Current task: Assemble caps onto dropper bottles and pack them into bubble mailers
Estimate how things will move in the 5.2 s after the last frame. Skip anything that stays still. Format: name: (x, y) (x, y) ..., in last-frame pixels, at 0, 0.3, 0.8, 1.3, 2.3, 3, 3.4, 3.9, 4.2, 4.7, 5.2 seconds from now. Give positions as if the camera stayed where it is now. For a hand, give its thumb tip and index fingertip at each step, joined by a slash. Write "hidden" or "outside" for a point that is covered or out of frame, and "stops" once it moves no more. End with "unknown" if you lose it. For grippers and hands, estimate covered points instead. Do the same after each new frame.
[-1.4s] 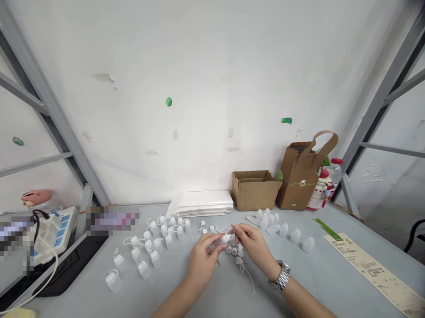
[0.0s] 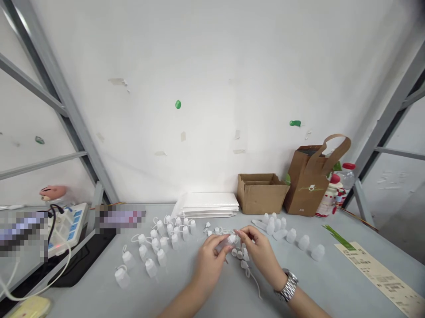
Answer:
capped translucent dropper bottle: (228, 241) (229, 236) (200, 210) (186, 220) (195, 229) (194, 218) (195, 221) (196, 227) (192, 230) (193, 225) (186, 233)
left hand: (230, 245)/(231, 237) (228, 244)/(228, 233) (232, 256)/(232, 255) (231, 261)/(229, 261) (232, 264)/(230, 266) (237, 272)/(232, 269) stops
right hand: (236, 230)/(238, 243) (240, 224)/(242, 234) (200, 197)/(203, 204) (188, 207)/(191, 213) (210, 225)/(197, 225) (196, 219)/(195, 216) (200, 220)/(198, 217) (198, 219)/(197, 219) (194, 221)/(195, 220) (200, 225)/(200, 225) (196, 223)/(195, 220)

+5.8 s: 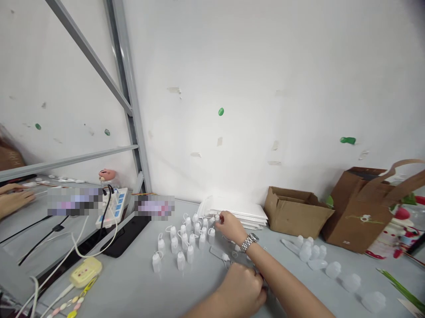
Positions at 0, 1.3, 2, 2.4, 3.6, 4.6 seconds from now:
capped translucent dropper bottle: (218, 254) (219, 253) (225, 221) (215, 224) stops
translucent dropper bottle: (317, 264) (317, 264) (317, 264) (317, 264) (315, 263) (294, 261)
left hand: (262, 292)/(257, 287) (265, 292)/(261, 285) (268, 296)/(263, 290) (263, 295)/(259, 288) (232, 257)/(235, 251) (243, 240)/(243, 241)
right hand: (219, 222)/(219, 222) (218, 248)/(222, 243) (225, 221)/(226, 222) (215, 227)/(216, 226) (330, 268)/(316, 267) (289, 262)/(286, 258)

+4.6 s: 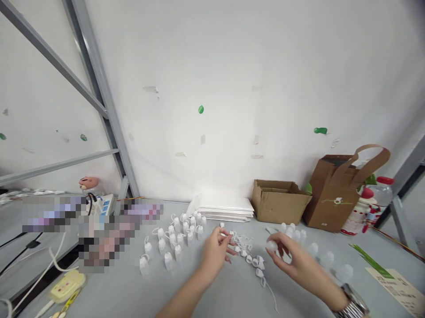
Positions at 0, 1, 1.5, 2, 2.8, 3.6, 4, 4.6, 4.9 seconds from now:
translucent dropper bottle: (274, 247) (244, 249) (246, 249) (247, 248) (245, 248) (246, 248) (245, 248) (246, 247) (245, 252)
white dropper tip with tube: (224, 233) (238, 236) (240, 239) (239, 239) (238, 241) (240, 240) (239, 240) (240, 236) (241, 242)
left hand: (229, 234)/(230, 235) (236, 237)/(240, 236) (240, 242)/(243, 236) (239, 241)/(245, 235) (237, 240)/(245, 235) (235, 243)/(246, 237) (235, 242)/(245, 237) (234, 234)/(244, 236) (240, 236)/(246, 240)
right hand: (271, 249)/(269, 245) (241, 254)/(244, 256) (244, 254)/(245, 256) (250, 253)/(246, 259) (249, 256)/(244, 261) (240, 253)/(246, 261) (238, 255)/(247, 262) (248, 249)/(239, 257) (245, 251)/(239, 264)

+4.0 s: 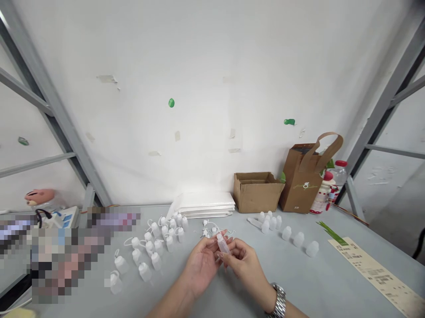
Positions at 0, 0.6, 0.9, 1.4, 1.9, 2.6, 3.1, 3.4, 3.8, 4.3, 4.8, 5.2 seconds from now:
translucent dropper bottle: (223, 245) (224, 243) (222, 249) (208, 239) (211, 241) (211, 243) (217, 245) (220, 246) (222, 249) (223, 248) (223, 250) (224, 252)
white cap with cord: hidden hidden hidden hidden (236, 249) (233, 241) (239, 233) (236, 238) (233, 244) (231, 244) (232, 246) (233, 249)
white dropper tip with tube: (219, 236) (220, 232) (220, 238) (206, 228) hidden hidden (224, 239) (226, 242) hidden hidden hidden hidden
left hand: (215, 239)/(225, 232) (214, 231)/(224, 231) (219, 233)/(226, 235) (207, 226)/(209, 225) (213, 229)/(203, 228) (220, 238)/(213, 239) (224, 245)/(220, 244) (225, 249)/(224, 247) (228, 252)/(226, 251) (224, 252)/(222, 237) (224, 252)/(228, 238) (223, 254)/(223, 233)
right hand: (218, 252)/(227, 257) (227, 244)/(219, 254) (224, 247)/(219, 261) (241, 262)/(240, 252) (237, 254)/(235, 249) (233, 244)/(233, 243) (237, 234)/(237, 234) (235, 236)/(234, 237) (233, 245)/(231, 244) (233, 240)/(235, 250) (236, 246)/(231, 245) (238, 249)/(231, 250)

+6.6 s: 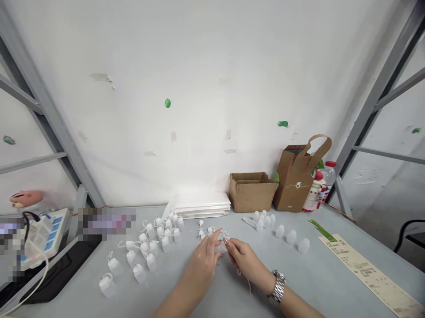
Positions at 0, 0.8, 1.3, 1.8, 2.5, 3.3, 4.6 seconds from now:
left hand: (216, 251)/(222, 232) (222, 246)/(215, 226) (225, 250)/(217, 229) (225, 251)/(218, 231) stops
right hand: (225, 239)/(232, 258) (237, 226)/(236, 233) (235, 230)/(236, 240) (234, 231)/(234, 240) (234, 229)/(234, 241) (234, 231)/(234, 241) (229, 235)/(232, 246)

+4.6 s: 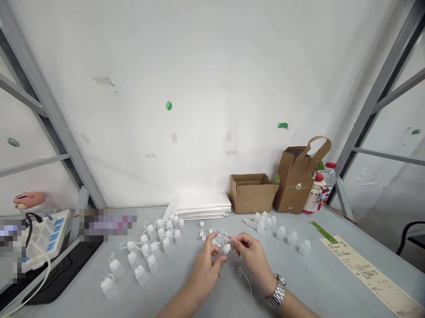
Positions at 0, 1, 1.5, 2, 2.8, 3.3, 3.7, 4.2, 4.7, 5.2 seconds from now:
translucent dropper bottle: (222, 254) (229, 225) (190, 219) stops
white cap with cord: (227, 248) (229, 221) (189, 214) stops
translucent dropper bottle: hidden hidden hidden hidden (261, 226) (231, 231) (236, 238) (223, 244) stops
left hand: (224, 254)/(220, 235) (228, 255)/(226, 245) (233, 272)/(228, 280) (221, 253)/(222, 254) (201, 238)/(206, 236) (213, 244)/(223, 242) (210, 237)/(215, 235) (211, 230)/(210, 227) (213, 233)/(212, 230) (213, 233)/(213, 230)
right hand: (230, 237)/(232, 247) (233, 214)/(233, 221) (189, 207)/(190, 214) (224, 213)/(222, 209) (257, 226)/(257, 227) (231, 218)/(233, 225) (232, 226)/(227, 235) (220, 239)/(218, 243) (217, 242)/(215, 246) (219, 240)/(216, 246)

